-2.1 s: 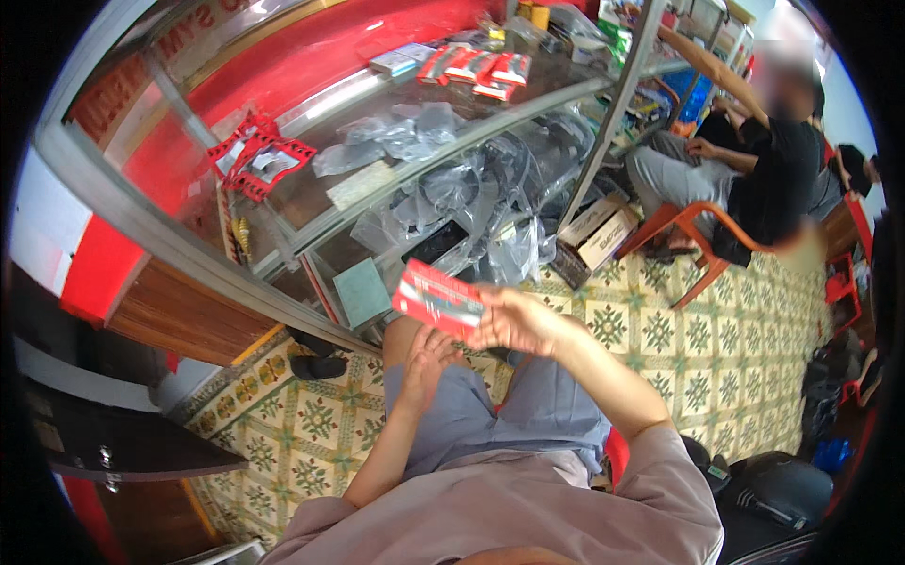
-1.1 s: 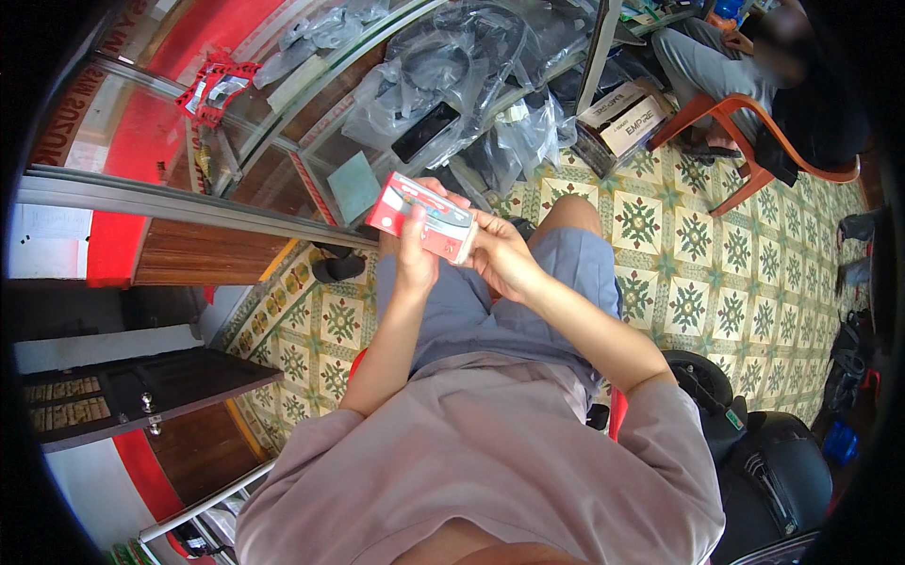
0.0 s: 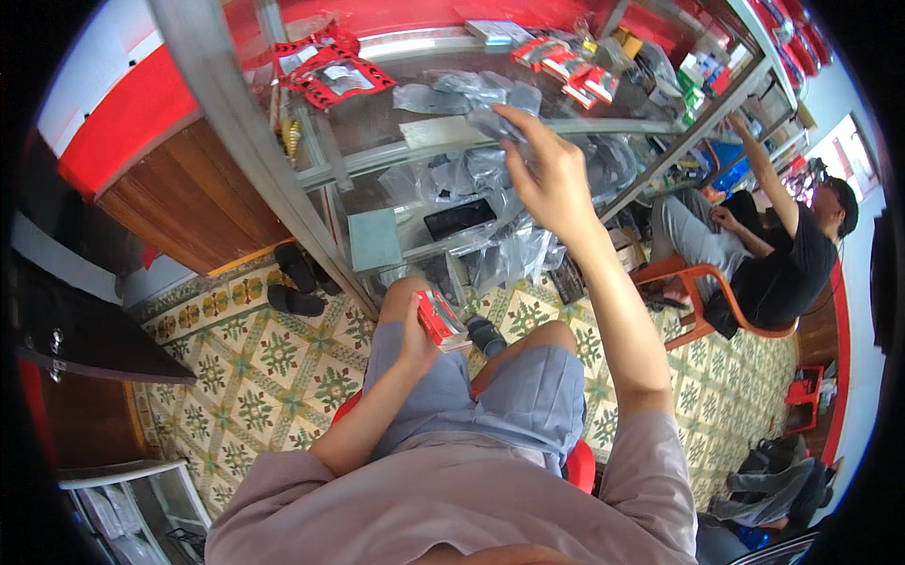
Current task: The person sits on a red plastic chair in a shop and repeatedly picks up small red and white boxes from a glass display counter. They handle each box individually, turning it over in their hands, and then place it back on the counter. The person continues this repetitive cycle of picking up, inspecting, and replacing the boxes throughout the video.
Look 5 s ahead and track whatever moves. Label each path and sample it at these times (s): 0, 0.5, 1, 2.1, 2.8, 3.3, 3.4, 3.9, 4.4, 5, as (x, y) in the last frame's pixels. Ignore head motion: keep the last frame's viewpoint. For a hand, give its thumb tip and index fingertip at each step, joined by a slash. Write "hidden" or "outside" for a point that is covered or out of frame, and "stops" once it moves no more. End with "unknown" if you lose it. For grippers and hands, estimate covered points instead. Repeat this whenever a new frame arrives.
small red and white box: (441, 319) (440, 310) (418, 308) (587, 69) stops
dark part in clear plastic bag: (493, 124) (409, 97) (418, 105) stops
left hand: (407, 295)/(439, 299) (417, 289)/(453, 291) (397, 289)/(439, 281) (472, 352)/(467, 331) (394, 381)/(398, 379) (349, 497)/(346, 491) (346, 498)/(343, 493) (341, 503)/(336, 498) stops
right hand: (510, 150)/(500, 112) (425, 128)/(404, 93) (442, 328)/(432, 301) (534, 276)/(535, 270) (629, 258)/(614, 251) (463, 321)/(466, 304) (466, 325)/(470, 308) stops

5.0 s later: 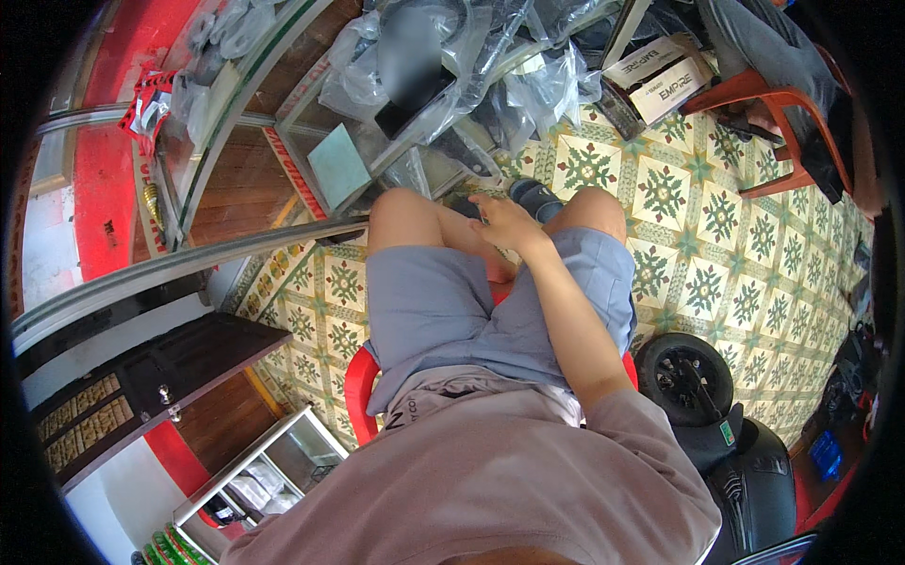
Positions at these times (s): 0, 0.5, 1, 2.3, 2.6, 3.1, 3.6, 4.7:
left hand: (381, 446)/(380, 438) (383, 429)/(384, 420) (383, 377)/(383, 369) (391, 365)/(391, 356) (395, 360)/(394, 351) (402, 355)/(401, 345) (406, 366)/(407, 358) (464, 265)/(468, 254)
right hand: (473, 224)/(476, 198) (480, 225)/(482, 201) (480, 236)/(478, 212) (475, 230)/(475, 207) (476, 229)/(475, 206) (475, 228)/(476, 204) (479, 227)/(479, 203) outside

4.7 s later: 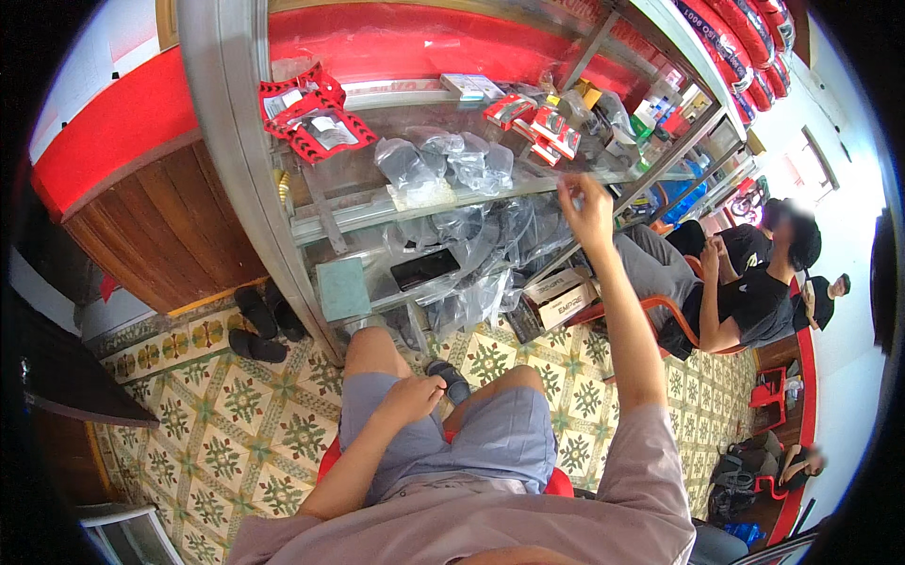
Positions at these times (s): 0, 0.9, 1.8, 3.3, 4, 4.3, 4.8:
small red and white box: (549, 126) (559, 303) (393, 357) (410, 364) (407, 356) (404, 352) (422, 354)
dark part in clear plastic bag: (491, 167) (491, 167) (491, 167) (505, 306) (456, 365) (449, 367) hidden
left hand: (442, 395)/(442, 388) (452, 407)/(456, 400) (365, 342)/(407, 344) (384, 347)/(410, 350) (397, 347)/(415, 353) stops
right hand: (563, 191)/(565, 182) (603, 299)/(595, 296) (483, 288)/(483, 283) (502, 311)/(495, 305) (452, 367)/(458, 353) (450, 374)/(448, 353) (449, 371)/(454, 362)

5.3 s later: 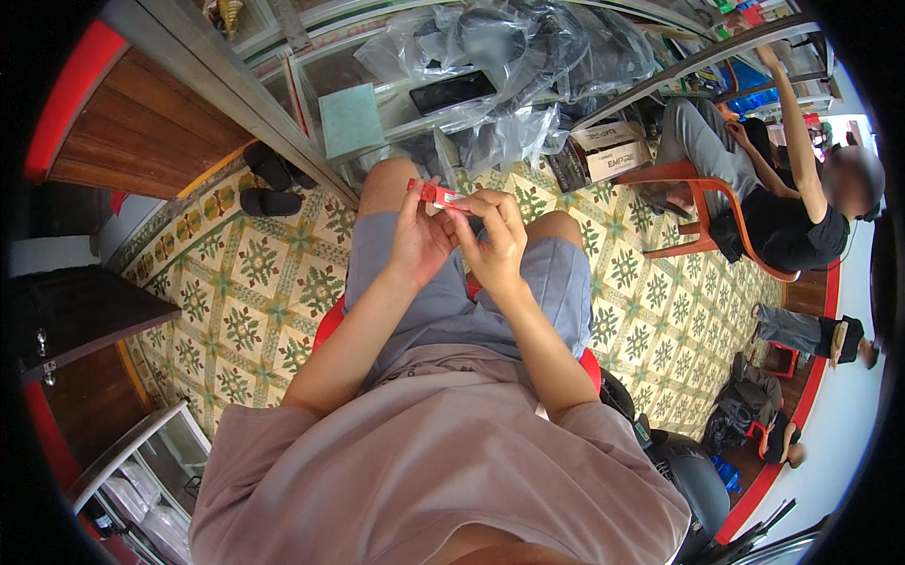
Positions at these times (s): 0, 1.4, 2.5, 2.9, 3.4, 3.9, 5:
small red and white box: (438, 196) outside outside outside outside outside hidden
small red and white box: hidden hidden outside outside (467, 181) (408, 188) (429, 181)
dark part in clear plastic bag: outside outside outside outside outside outside (481, 136)
left hand: (413, 182)/(439, 183) (472, 260)/(467, 237) (467, 264)/(461, 239) (468, 260)/(467, 235) (425, 185)/(473, 185) (379, 178)/(410, 175) (379, 175)/(412, 174)
right hand: (454, 214)/(464, 204) outside outside outside (462, 231)/(463, 159) (421, 217)/(403, 198) (468, 154)/(467, 117)

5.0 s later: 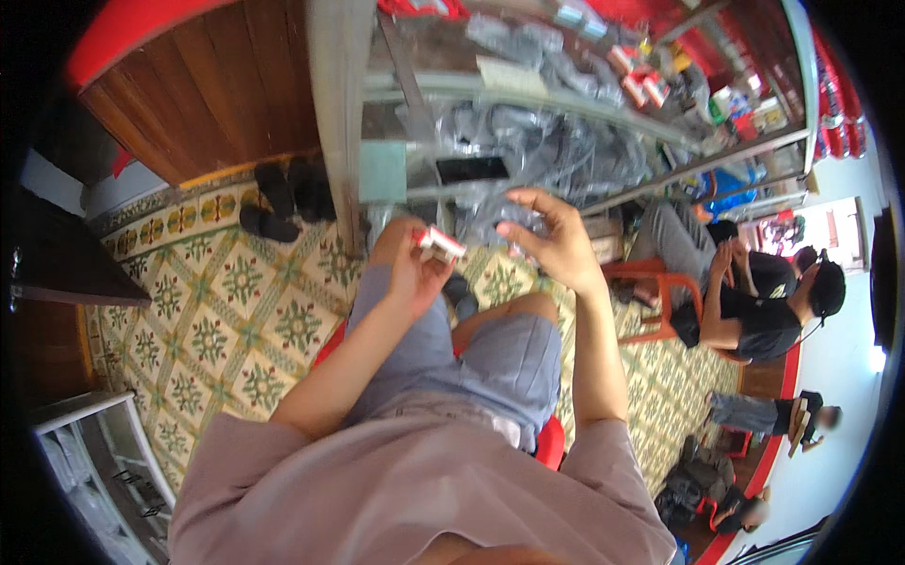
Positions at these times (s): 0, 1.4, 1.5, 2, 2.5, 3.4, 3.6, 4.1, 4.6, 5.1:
small red and white box: (440, 246) (430, 247) (430, 245) (446, 248) (441, 254) (461, 261) (472, 258) outside outside outside
dark part in clear plastic bag: (515, 219) (462, 264) (463, 257) hidden hidden hidden hidden hidden hidden hidden
left hand: (404, 230)/(432, 237) (418, 236)/(436, 242) (418, 237)/(436, 242) (414, 239)/(440, 241) (414, 238)/(439, 238) (478, 280)/(440, 227) (479, 277)/(447, 226) (450, 330)/(448, 299) stops
right hand: (504, 231)/(507, 201) (468, 271)/(470, 255) (467, 269)/(472, 253) (459, 274)/(462, 258) (450, 278)/(457, 266) (466, 278)/(485, 254) (475, 273)/(503, 241) outside outside outside

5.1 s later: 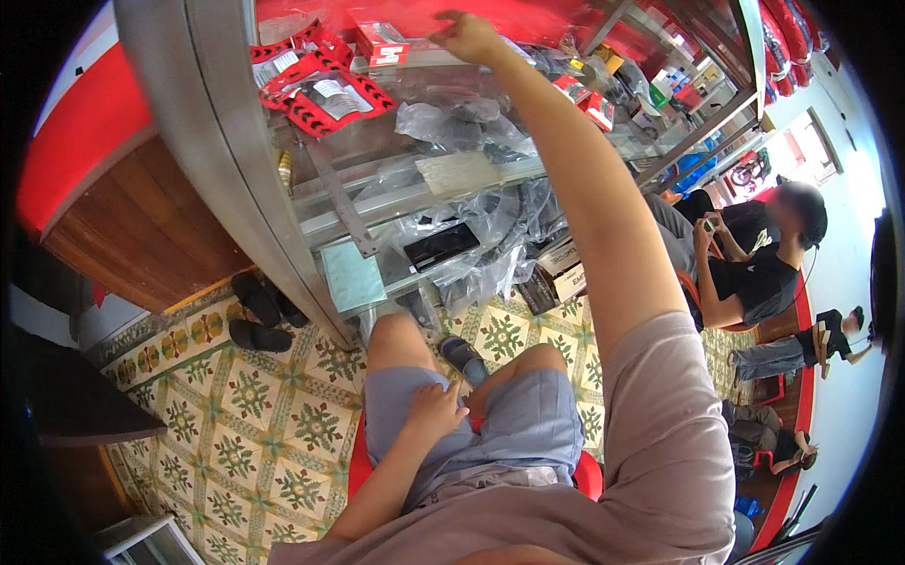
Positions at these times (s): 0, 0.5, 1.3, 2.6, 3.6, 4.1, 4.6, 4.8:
small red and white box: (571, 89) (574, 80) (441, 366) (430, 352) (418, 343) (434, 343) stops
dark part in clear plastic bag: (542, 127) (542, 127) hidden (549, 174) (462, 341) hidden hidden hidden
left hand: (465, 410)/(453, 383) (462, 412)/(454, 385) (459, 368)/(446, 325) (396, 335)/(431, 336) (407, 335)/(433, 338) (404, 337)/(432, 338) (401, 337)/(433, 334) (397, 336)/(425, 334)
right hand: (429, 42)/(439, 23) (567, 86)/(583, 72) (481, 365)/(478, 344) (586, 177)/(563, 172) (474, 347)/(479, 337) (443, 362)/(446, 346) (445, 371)/(443, 353) (460, 360)/(463, 345)

